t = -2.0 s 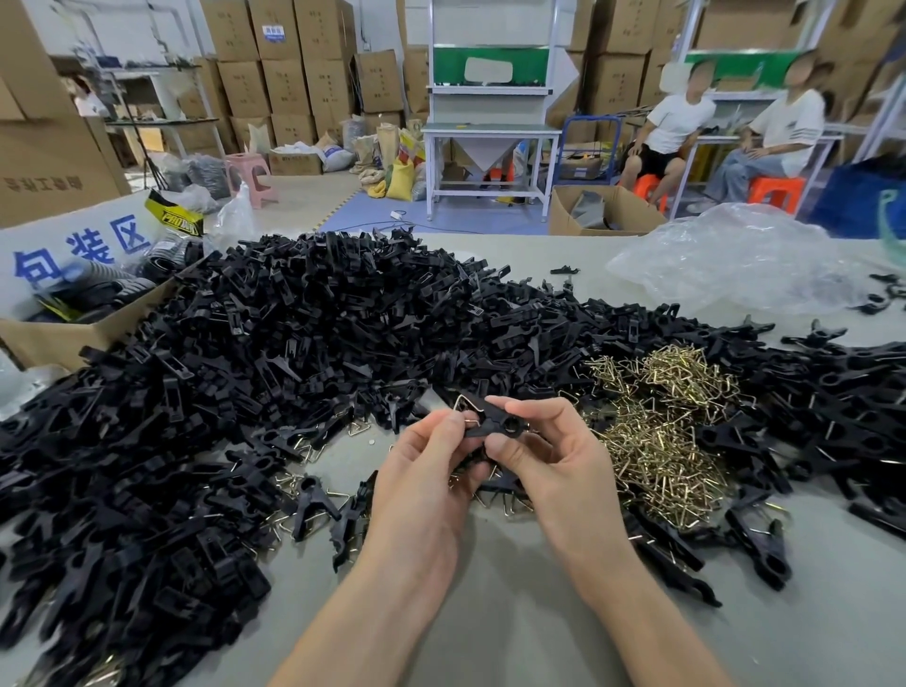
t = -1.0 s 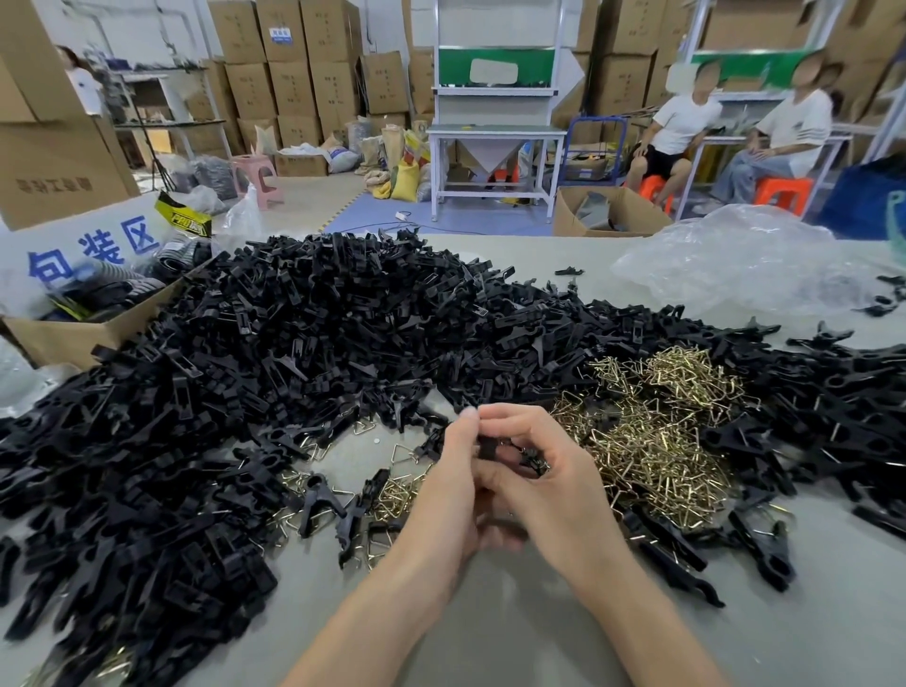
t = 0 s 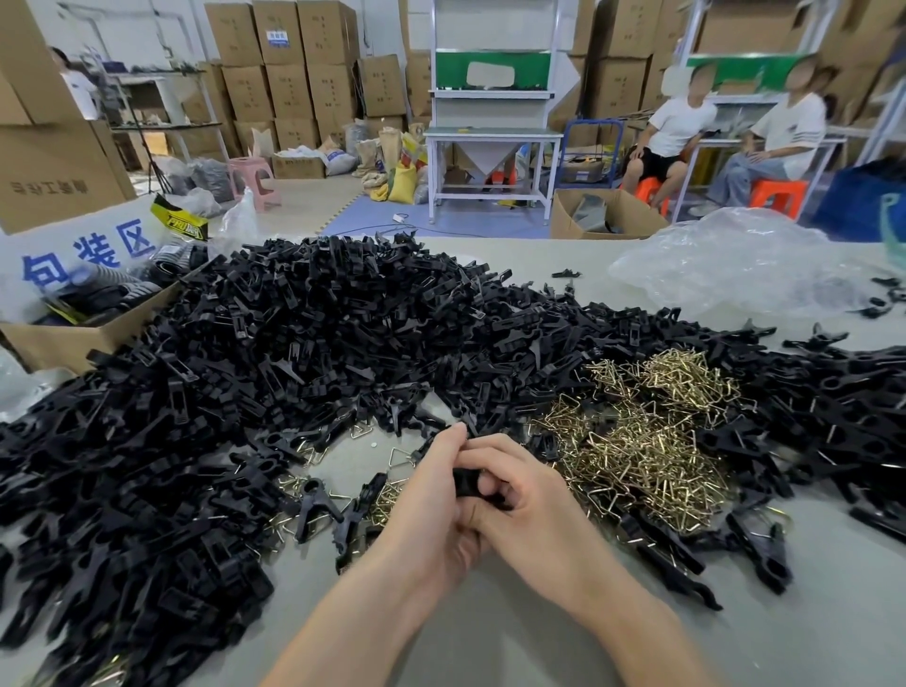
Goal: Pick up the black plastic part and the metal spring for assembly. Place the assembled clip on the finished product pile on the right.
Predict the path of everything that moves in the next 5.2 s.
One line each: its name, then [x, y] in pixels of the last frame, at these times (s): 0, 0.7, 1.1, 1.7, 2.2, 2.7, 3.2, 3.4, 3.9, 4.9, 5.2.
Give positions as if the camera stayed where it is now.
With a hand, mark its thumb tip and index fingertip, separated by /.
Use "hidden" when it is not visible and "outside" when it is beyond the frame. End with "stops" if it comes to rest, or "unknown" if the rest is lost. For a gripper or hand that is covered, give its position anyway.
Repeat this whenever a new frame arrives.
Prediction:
black plastic clip: [471, 483] [794, 369] hidden hidden hidden hidden hidden hidden hidden hidden hidden
black plastic clip half: hidden hidden hidden [526, 472] [532, 434] [563, 411] [539, 430] [547, 421] [523, 428] [518, 430] [518, 416]
black plastic clip half: hidden hidden hidden hidden hidden hidden [422, 425] [413, 421] [472, 417] [500, 422] [513, 412]
left hand: [473, 425]/[495, 469] [526, 480]/[529, 460] [472, 477]/[449, 448] [484, 468]/[474, 444] [489, 467]/[486, 465] [417, 417]/[416, 388] [433, 429]/[425, 417] [426, 421]/[423, 404] [461, 428]/[487, 406] [495, 447]/[513, 428] [503, 457]/[521, 415]
right hand: [444, 503]/[435, 462] [759, 360]/[804, 334] [568, 423]/[570, 387] [510, 478]/[519, 456] [548, 431]/[545, 427] [569, 408]/[550, 396] [539, 431]/[520, 416] [525, 436]/[522, 416] [513, 441]/[510, 412] [505, 450]/[504, 416] [503, 441]/[491, 419]

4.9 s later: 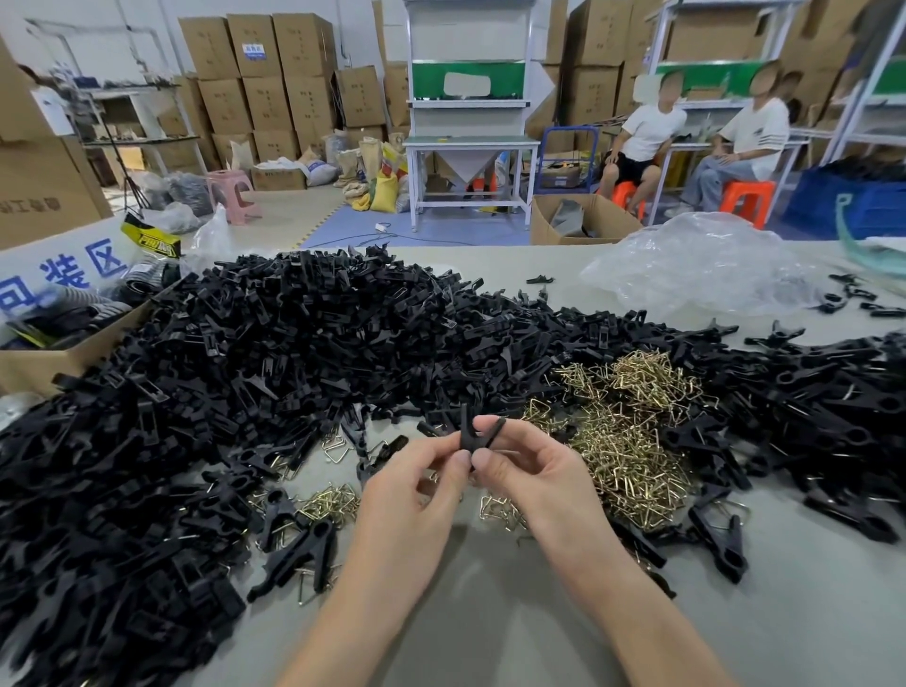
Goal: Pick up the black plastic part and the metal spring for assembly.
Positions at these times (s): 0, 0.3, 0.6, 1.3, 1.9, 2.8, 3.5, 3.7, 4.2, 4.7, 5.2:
black plastic clip half: [486, 438] [484, 424] [523, 410] [512, 422] [468, 455] [463, 461] [465, 489] [461, 494] [458, 498] [472, 452] hidden
black plastic clip half: [467, 431] [478, 420] [520, 409] [505, 417] [462, 439] [454, 443] [459, 484] [456, 489] [455, 495] [465, 439] hidden
brass wire spring: hidden hidden hidden [449, 486] [441, 443] [443, 449] hidden hidden hidden hidden hidden
left hand: [463, 455]/[480, 436] [471, 464]/[486, 423] [470, 499]/[463, 467] [454, 482]/[453, 459] [427, 433]/[435, 437] [433, 438]/[446, 446] [465, 431]/[518, 453] [474, 452]/[509, 459] [475, 456]/[510, 469] [442, 430]/[475, 434] [420, 470]/[393, 441]
right hand: [474, 457]/[471, 424] [470, 449]/[458, 428] [512, 424]/[495, 406] [500, 438]/[486, 411] [480, 464]/[469, 415] [466, 475]/[464, 446] [436, 490]/[433, 466] [431, 500]/[424, 475] [434, 505]/[427, 494] [477, 468]/[470, 431] [622, 357]/[627, 343]

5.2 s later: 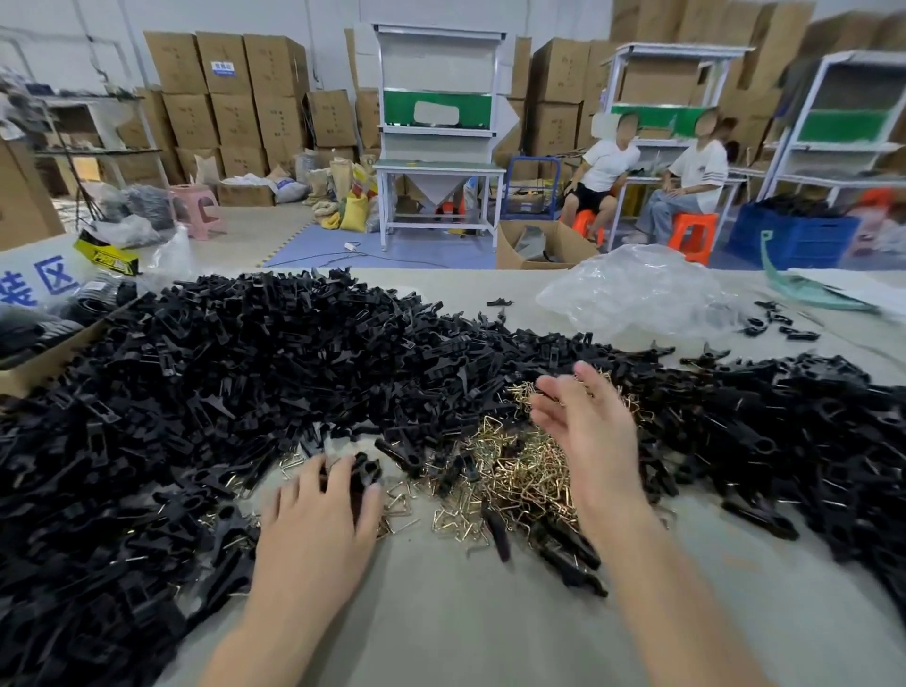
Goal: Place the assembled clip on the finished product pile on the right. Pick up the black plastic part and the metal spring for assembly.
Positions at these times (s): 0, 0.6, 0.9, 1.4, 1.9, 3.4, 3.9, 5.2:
black plastic clip half: hidden hidden hidden hidden hidden [448, 436] [426, 444] [422, 445]
black plastic clip half: hidden hidden hidden hidden [355, 466] [381, 454] [392, 447] [401, 443]
left hand: [374, 484]/[350, 457] [359, 481]/[375, 442] [324, 466]/[343, 431] [340, 427]/[330, 427] [374, 467]/[378, 446] [379, 454]/[399, 431] [392, 454]/[400, 435] [402, 462]/[416, 437]
right hand: [559, 375]/[565, 362] [424, 488]/[424, 462] [439, 475]/[428, 447] [434, 453]/[431, 439] [439, 455]/[432, 434] [443, 445]/[431, 425] [427, 450]/[410, 426] [424, 456]/[410, 433]

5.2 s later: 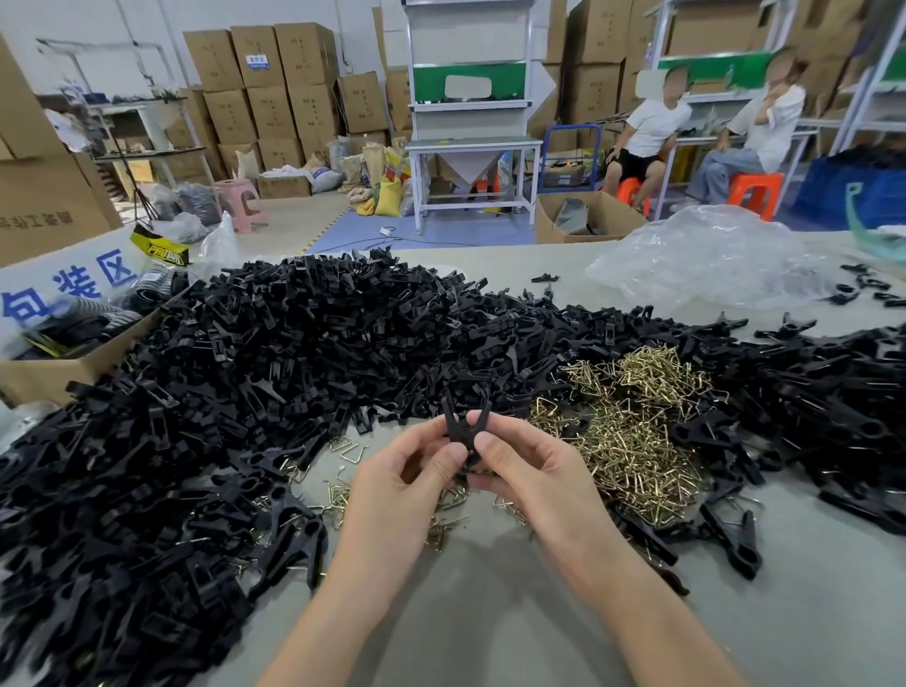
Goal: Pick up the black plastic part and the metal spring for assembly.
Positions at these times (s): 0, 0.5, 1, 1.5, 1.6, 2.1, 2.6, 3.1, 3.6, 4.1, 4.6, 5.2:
black plastic clip half: [477, 429] [464, 432] [506, 413] [496, 418] [497, 418] [474, 435] [470, 437] [476, 428] [456, 455] [455, 454] [456, 456] [450, 472]
black plastic clip half: [456, 428] [460, 429] [502, 410] [491, 415] [492, 415] [465, 429] [463, 431] [472, 423] [451, 438] [451, 437] [451, 439] [445, 463]
left hand: [457, 448]/[471, 421] [457, 456]/[470, 417] [466, 509]/[455, 493] [424, 465]/[419, 477] [422, 462]/[417, 472] [435, 452]/[447, 425] [438, 443]/[442, 438] [426, 435]/[437, 438] [431, 435]/[434, 440] [422, 432]/[425, 438] [426, 434]/[428, 441] [432, 427]/[484, 471]
right hand: [480, 442]/[463, 417] [466, 447]/[452, 419] [503, 431]/[491, 401] [497, 437]/[485, 407] [496, 437]/[484, 407] [473, 450]/[455, 425] [467, 447]/[449, 427] [472, 449]/[465, 413] [452, 470]/[449, 426] [453, 468]/[449, 431] [454, 470]/[449, 428] [429, 490]/[440, 460]

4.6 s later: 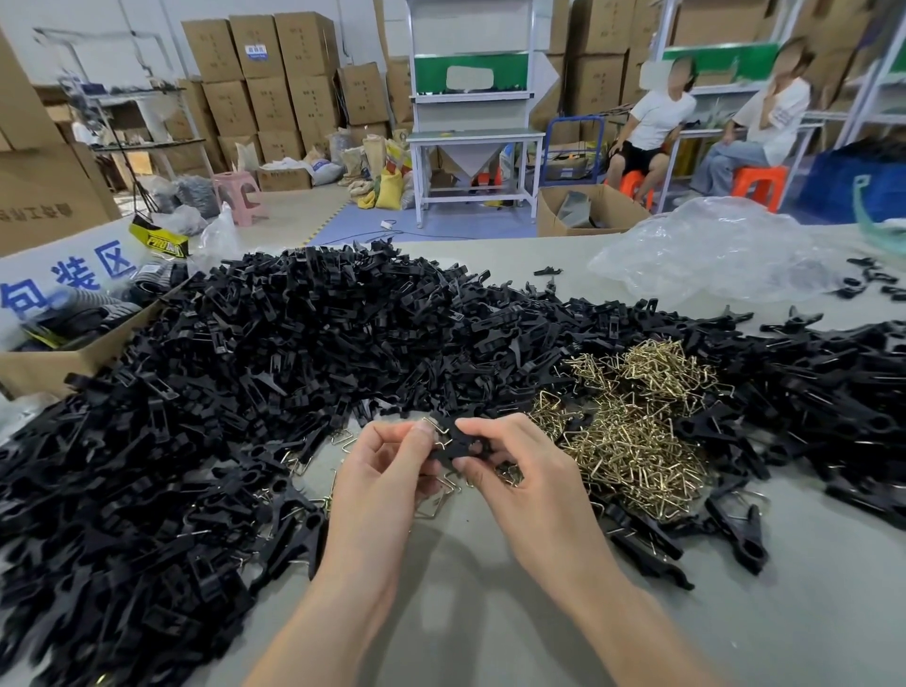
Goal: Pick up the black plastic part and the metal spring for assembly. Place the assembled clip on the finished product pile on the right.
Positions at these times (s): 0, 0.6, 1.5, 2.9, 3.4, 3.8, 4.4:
black plastic clip half: [459, 449] [453, 465] [462, 479] [485, 424] hidden hidden hidden
black plastic clip half: [454, 432] [448, 457] [459, 475] [481, 416] hidden hidden hidden
left hand: [428, 426]/[430, 434] [435, 420]/[487, 465] [475, 427]/[504, 476] [428, 418]/[498, 451] [432, 426]/[471, 444] [394, 425]/[346, 397] [414, 418]/[385, 413]
right hand: [457, 463]/[452, 421] [431, 484]/[442, 453] [438, 498]/[429, 460] [489, 437]/[489, 408] [753, 301]/[712, 303] [486, 449]/[466, 420] [496, 452]/[475, 427]

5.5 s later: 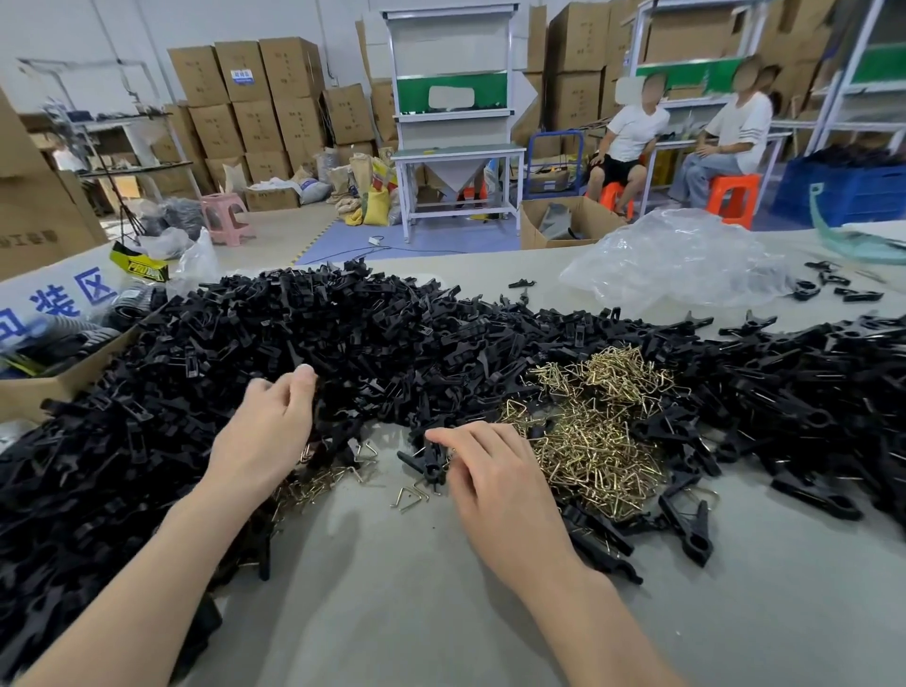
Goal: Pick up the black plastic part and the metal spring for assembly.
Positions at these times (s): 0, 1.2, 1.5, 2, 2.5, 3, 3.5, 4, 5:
black plastic clip half: [300, 364] [402, 422] [432, 438] [452, 439] [453, 441] [436, 442] [437, 446] [460, 431] [459, 436]
black plastic clip half: hidden hidden hidden hidden [390, 450] [421, 440] [425, 445] [457, 422] [459, 425]
left hand: [304, 366]/[321, 388] [429, 420]/[443, 434] [399, 437]/[420, 411] [395, 499]/[440, 444] [397, 461]/[404, 450] [414, 454]/[416, 429] [413, 454]/[426, 433] [401, 471]/[404, 465] [396, 481]/[393, 486]
right hand: [461, 455]/[434, 431] [436, 437]/[407, 449] [442, 437]/[433, 436] [451, 440]/[452, 431] [449, 444]/[441, 429] [430, 458]/[423, 436] [428, 463]/[420, 437] [458, 436]/[459, 415] [452, 440]/[460, 416]

